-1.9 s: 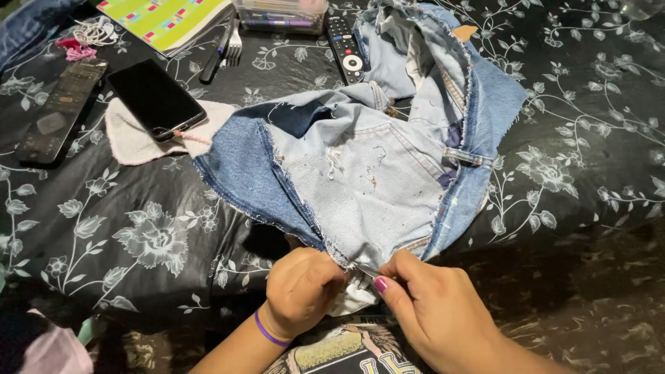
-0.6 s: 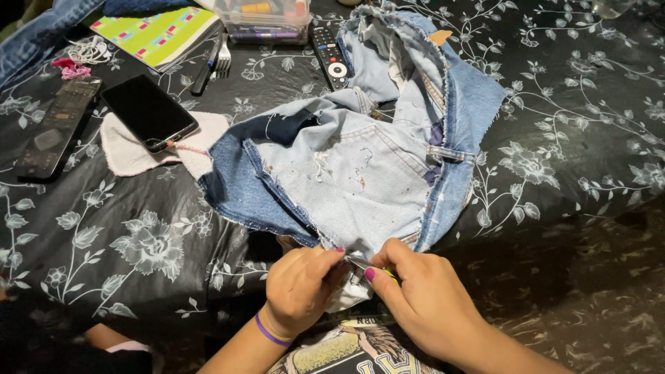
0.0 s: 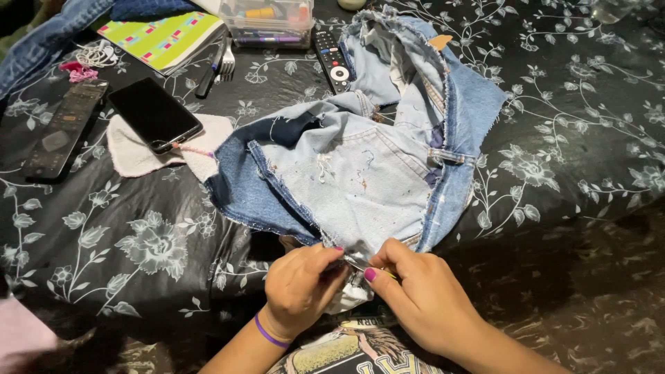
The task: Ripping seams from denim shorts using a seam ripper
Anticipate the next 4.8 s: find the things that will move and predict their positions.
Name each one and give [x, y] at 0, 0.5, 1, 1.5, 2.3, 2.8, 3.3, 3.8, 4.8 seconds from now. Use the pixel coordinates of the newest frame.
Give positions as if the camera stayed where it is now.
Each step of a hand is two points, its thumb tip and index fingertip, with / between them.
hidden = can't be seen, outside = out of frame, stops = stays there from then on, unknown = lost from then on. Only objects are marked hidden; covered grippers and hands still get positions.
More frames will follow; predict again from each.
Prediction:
light blue denim shorts: [366, 166] [366, 167] [364, 148] [361, 131] [367, 129] [366, 131] [360, 130] stops
yellow-handled thread snips: [376, 270] [404, 257] [385, 249] [396, 137] [429, 162] [370, 219] stops
left hand: [348, 265]/[339, 250] [339, 251]/[298, 270] [334, 212]/[307, 239] [345, 196]/[341, 193] [334, 190]/[310, 215] [333, 193]/[304, 219] stops
right hand: [370, 271]/[377, 277] [375, 268]/[397, 269] [356, 250]/[363, 246] [385, 135]/[384, 131] [419, 172]/[398, 179] [372, 225]/[367, 239] [369, 225]/[364, 229] [369, 226]/[367, 237] [368, 224]/[370, 241]

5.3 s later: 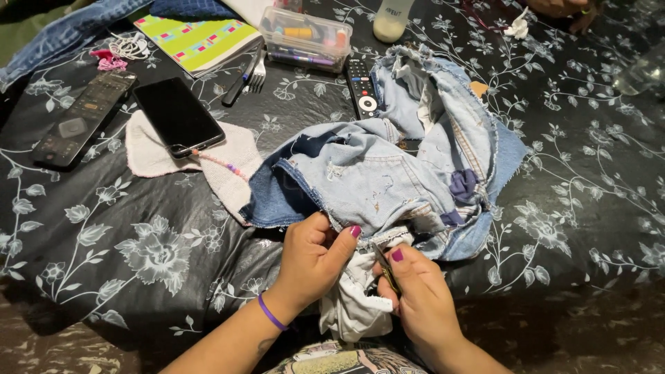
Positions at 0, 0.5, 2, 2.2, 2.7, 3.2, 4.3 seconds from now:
yellow-handled thread snips: [388, 271] [393, 275] [397, 276] [397, 276] [408, 275] [400, 277] [419, 278]
left hand: [354, 229]/[321, 251] [354, 230]/[321, 250] [352, 230]/[321, 250] [353, 231]/[320, 251] [353, 232]/[319, 252] [368, 247]/[351, 252] [365, 247]/[343, 264]
right hand: [396, 251]/[376, 274] [403, 252]/[385, 265] [405, 254]/[391, 262] [406, 248]/[381, 274] [417, 250]/[389, 273] [411, 252]/[384, 276] [426, 247]/[397, 271]

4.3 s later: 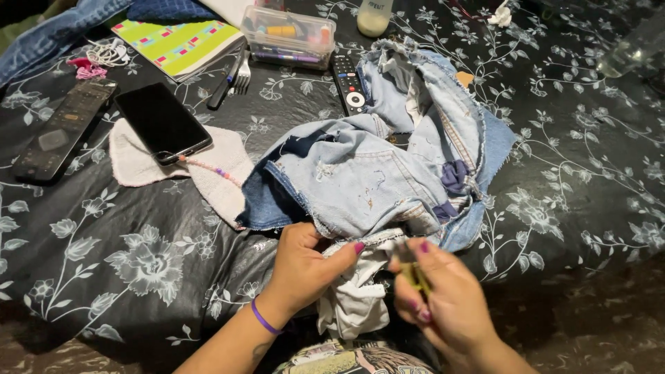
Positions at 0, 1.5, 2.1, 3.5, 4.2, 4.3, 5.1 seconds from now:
yellow-handled thread snips: [414, 271] [395, 268] [394, 274] [395, 274] [407, 275] [400, 274] [398, 270]
right hand: [419, 240]/[391, 266] [399, 247]/[383, 265] [402, 247]/[377, 274] [402, 247]/[379, 277] [411, 248]/[386, 276] [408, 248]/[382, 278] [403, 243]/[380, 275]

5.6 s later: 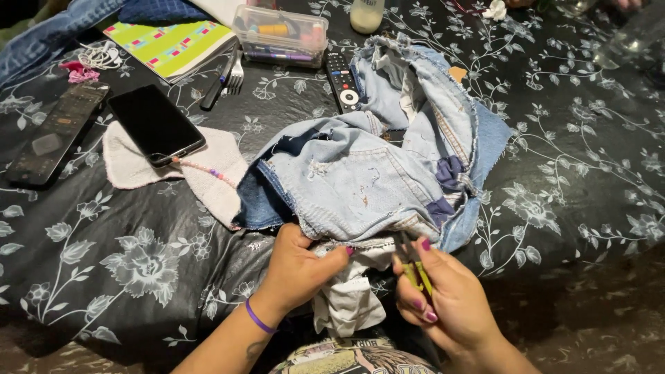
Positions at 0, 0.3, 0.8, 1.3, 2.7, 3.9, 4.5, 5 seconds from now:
light blue denim shorts: [375, 167] [374, 167] [370, 167] [365, 169] stops
yellow-handled thread snips: [414, 266] [405, 254] [387, 250] [382, 249] [377, 253] [377, 253] [381, 257] [373, 256]
left hand: [344, 248]/[320, 264] [349, 238]/[317, 275] [346, 235]/[302, 263] stops
right hand: [419, 240]/[394, 268] [415, 252]/[405, 265] [390, 258]/[401, 258] [387, 258]/[396, 253] [382, 262]/[396, 255] [381, 260]/[393, 255] [387, 263]/[398, 258] [378, 260]/[396, 256]

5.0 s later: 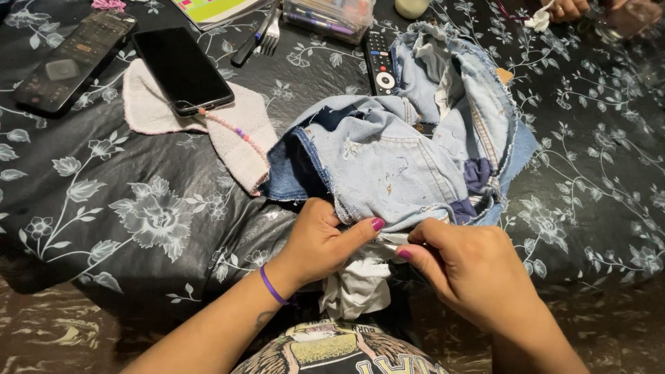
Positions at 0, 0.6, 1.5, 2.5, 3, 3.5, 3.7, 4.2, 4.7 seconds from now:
yellow-handled thread snips: [398, 245] [403, 247] [394, 243] [393, 248] [396, 257] [396, 249] [393, 254] [425, 207] [417, 219]
left hand: [379, 224]/[329, 241] [379, 224]/[323, 241] [378, 224]/[328, 239] [378, 224]/[325, 239] [377, 224]/[323, 240] [377, 223]/[324, 240] [379, 224]/[329, 238] [371, 233]/[382, 219] [367, 233]/[382, 224]
right hand: [404, 249]/[420, 249] [412, 251]/[426, 250] [399, 247]/[422, 248] [401, 249]/[422, 251] [396, 262]/[420, 266] [401, 253]/[426, 254] [392, 259]/[423, 263] [408, 217]/[416, 201] [402, 216]/[416, 213]

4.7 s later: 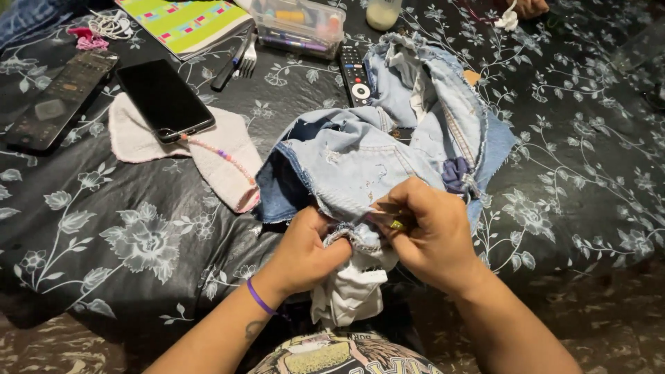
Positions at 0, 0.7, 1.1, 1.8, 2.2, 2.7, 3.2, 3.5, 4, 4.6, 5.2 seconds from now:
yellow-handled thread snips: [393, 221] [412, 236] [407, 252] [433, 246] [417, 263] [379, 283] [436, 271] [395, 282] [425, 264] [429, 248] [380, 280]
left hand: [348, 239]/[362, 230] [359, 248]/[364, 225] [370, 257]/[372, 226] [365, 250]/[369, 230] [359, 234]/[368, 222] [357, 232]/[361, 200] [361, 251]/[363, 226] [361, 250]/[361, 222] [362, 250]/[363, 229] [361, 251]/[369, 231] [359, 242]/[360, 241]
right hand: [378, 219]/[391, 215] [379, 233]/[401, 232] [380, 233]/[398, 244] [401, 250]/[424, 237] [393, 256]/[394, 248] [374, 255]/[384, 265] [415, 249]/[424, 264] [384, 257]/[398, 261] [392, 250]/[413, 265] [392, 245]/[421, 250] [379, 278]/[358, 294]

